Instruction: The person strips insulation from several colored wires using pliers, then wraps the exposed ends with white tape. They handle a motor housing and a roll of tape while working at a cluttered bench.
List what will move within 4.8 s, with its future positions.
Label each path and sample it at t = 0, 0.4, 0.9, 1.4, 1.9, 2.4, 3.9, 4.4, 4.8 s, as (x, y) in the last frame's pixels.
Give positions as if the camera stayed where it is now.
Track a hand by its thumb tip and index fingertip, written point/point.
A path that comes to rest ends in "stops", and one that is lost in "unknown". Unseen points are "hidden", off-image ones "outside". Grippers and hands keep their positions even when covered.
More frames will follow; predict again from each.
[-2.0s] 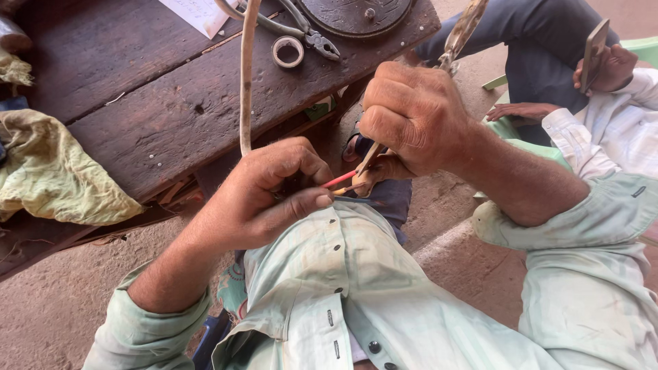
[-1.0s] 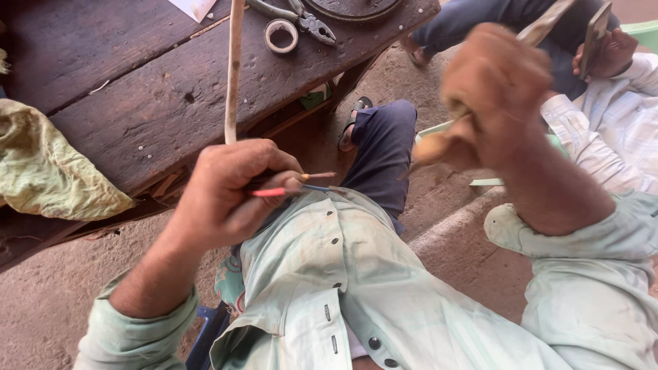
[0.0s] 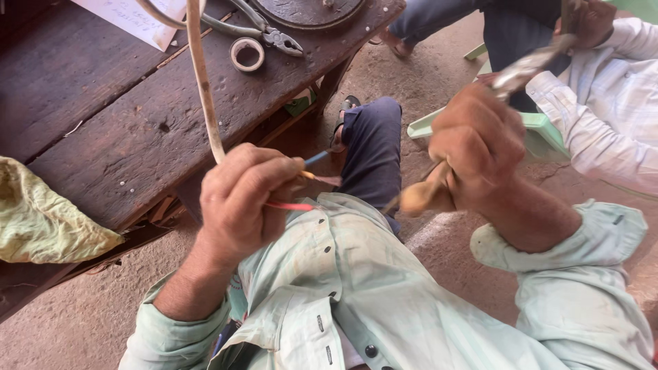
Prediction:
white cable with red, yellow and blue wires: (215, 139) (237, 141) (240, 136) (243, 139) (237, 137) (232, 133) (233, 130) (235, 114) (208, 111)
large metal scissors: (473, 118) (443, 111) (400, 184) (402, 200) (386, 186) (448, 131) (474, 171) (431, 164) (459, 169)
left hand: (312, 181)/(307, 167) (333, 190)/(333, 175) (342, 178)/(338, 169) (341, 163)/(344, 156) (335, 165)/(341, 152) (328, 170)/(327, 171) (339, 190)/(359, 174) (366, 163)/(381, 141) (341, 143)/(355, 121)
right hand: (386, 202)/(425, 154) (352, 189)/(384, 153) (378, 190)/(393, 169) (398, 173)/(393, 182) (361, 169)/(366, 168) (393, 149)/(426, 126) (415, 210)/(453, 168) (370, 168)/(402, 152) (470, 145)/(454, 147)

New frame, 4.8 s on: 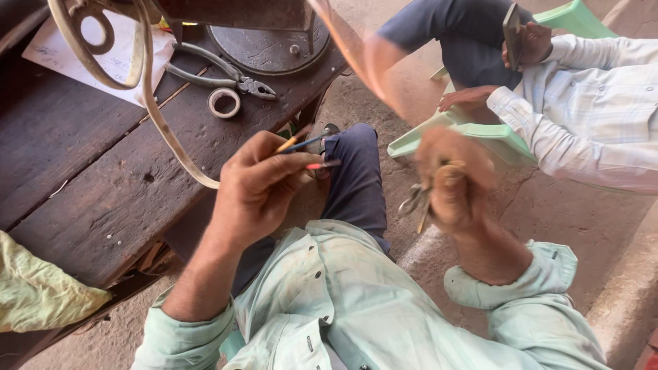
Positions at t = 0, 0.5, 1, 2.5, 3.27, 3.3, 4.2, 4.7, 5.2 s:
white cable with red, yellow and blue wires: (190, 166) (212, 179) (197, 188) (168, 195) (194, 175) (194, 178) (165, 174) (199, 181) (158, 164)
large metal scissors: (427, 195) (387, 188) (474, 116) (469, 91) (379, 209) (378, 210) (435, 167) (414, 113) (407, 159)
left hand: (318, 181)/(327, 161) (333, 193)/(340, 172) (314, 216)/(319, 218) (296, 212)/(281, 230) (322, 190)/(319, 180) (320, 190)/(315, 184) (290, 184)/(284, 171) (318, 238)/(318, 214) (250, 217)/(237, 202)
right hand: (431, 174)/(421, 175) (342, 201)/(357, 177) (357, 214)/(415, 158) (368, 178)/(409, 172) (345, 189)/(354, 196) (351, 187)/(359, 195) (422, 144)/(419, 140) (339, 190)/(357, 181) (331, 165)/(356, 153)

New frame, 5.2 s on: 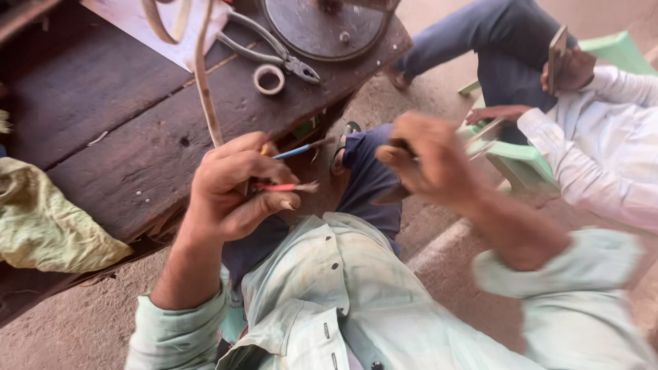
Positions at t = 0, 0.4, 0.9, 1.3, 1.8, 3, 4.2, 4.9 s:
white cable with red, yellow and blue wires: (214, 128) (204, 147) (182, 127) (185, 135) (191, 113) hidden (182, 122) (185, 126)
large metal scissors: (442, 164) (330, 69) (300, 55) stops
teal patterned cloth: hidden hidden hidden hidden hidden (349, 184) (339, 197) (339, 197)
left hand: (292, 195)/(281, 179) (267, 205)/(250, 195) (267, 195)/(205, 147) (270, 178)/(262, 166) (269, 165)/(258, 153) (278, 126)/(258, 122) (291, 147)/(261, 148) (286, 150)/(259, 149)
right hand: (376, 157)/(399, 149) (203, 99)/(238, 77) (280, 107)/(296, 89) (416, 186)/(422, 187) (322, 219)/(326, 217) (357, 164)/(365, 154) (624, 75)/outside (471, 155)/(434, 133)

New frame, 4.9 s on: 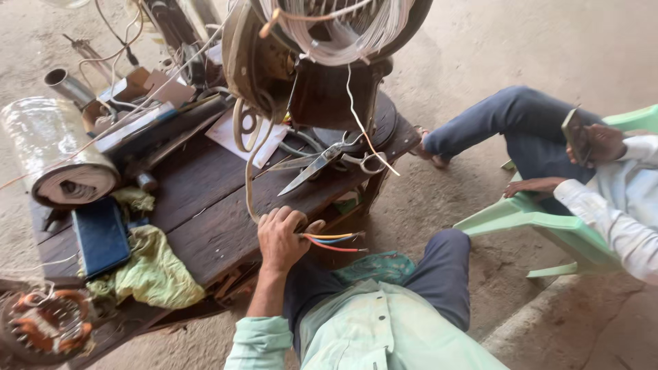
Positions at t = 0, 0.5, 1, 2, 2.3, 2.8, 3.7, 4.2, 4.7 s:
white cable with red, yellow and blue wires: (251, 206) (249, 198) (250, 199) (270, 200) (265, 171) (268, 168) (265, 164) (267, 163) (297, 216)
left hand: (323, 222)/(302, 222) (324, 219)/(301, 218) (322, 220)/(303, 219) (334, 226)/(335, 214) (312, 187)/(323, 163) (317, 194)/(321, 181) (313, 174)/(333, 167) (321, 165)/(342, 159) (297, 164)/(311, 152)
right hand: (487, 224)/(452, 206) (481, 210)/(463, 215) (494, 221)/(454, 203) (476, 118)/(481, 93) (507, 93)/(526, 80) (354, 124)/(367, 104) (364, 138)/(388, 98) (375, 129)/(383, 107) (454, 70)/(455, 74)

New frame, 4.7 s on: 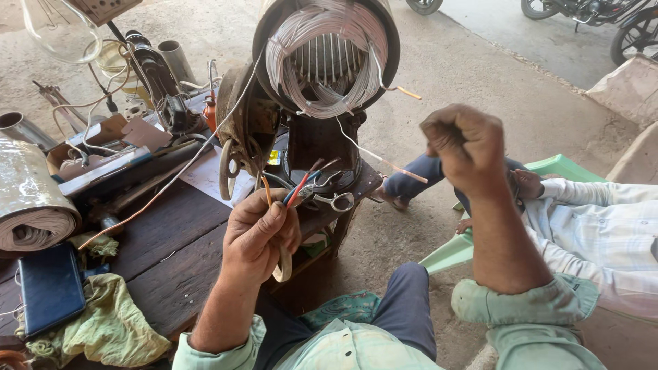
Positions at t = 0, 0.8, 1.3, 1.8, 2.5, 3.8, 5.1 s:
white cable with red, yellow and blue wires: (282, 262) (290, 257) (297, 258) (299, 259) (304, 255) stops
white motor lead wire: (370, 154) (393, 122) (349, 147) (356, 140) (362, 159) (343, 159) (376, 157)
left hand: (282, 211)/(295, 200) (270, 197)/(280, 189) (284, 199)/(299, 191) (294, 204)/(300, 198) (300, 195)/(311, 189) (311, 196)/(320, 192) (300, 205)/(306, 205)
right hand: (415, 133)/(416, 135) (445, 122)/(442, 119) (334, 164)/(358, 125) (343, 162)/(350, 132) (350, 161)/(354, 143) (351, 209)/(358, 203) (355, 153)/(354, 145)

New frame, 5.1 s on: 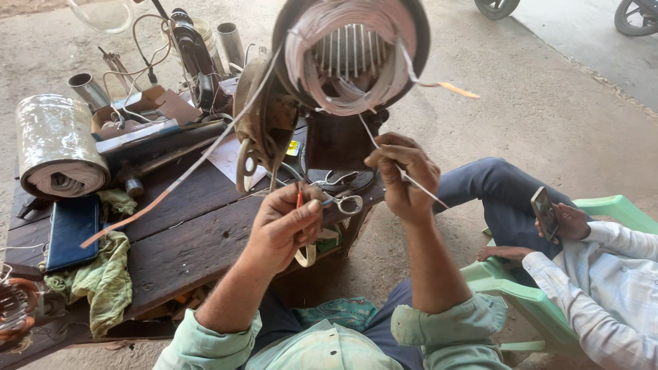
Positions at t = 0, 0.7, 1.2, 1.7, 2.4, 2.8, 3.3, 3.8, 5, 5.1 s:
white cable with red, yellow and blue wires: (307, 255) (298, 259) (290, 256) (275, 256) (266, 265) (281, 266) (290, 265) stops
white motor lead wire: (396, 168) (382, 184) stops
white motor lead wire: (195, 162) (195, 162) (195, 162) (195, 162) (277, 196) (310, 190) (314, 179) (312, 179) stops
left hand: (311, 204)/(318, 204) (309, 216)/(318, 215) (287, 194)/(300, 192) (246, 190)/(280, 170) (267, 205)/(290, 196) (300, 221)/(316, 221) (326, 225)/(340, 219) (330, 224)/(339, 222) stops
right hand: (381, 158)/(381, 150) (385, 167)/(389, 146) outside (316, 158)/(320, 133) (320, 197)/(326, 195) (336, 242)/(343, 244) (333, 246)/(340, 249) (340, 236)/(343, 235) (348, 236)/(354, 219) (342, 235)/(348, 224)

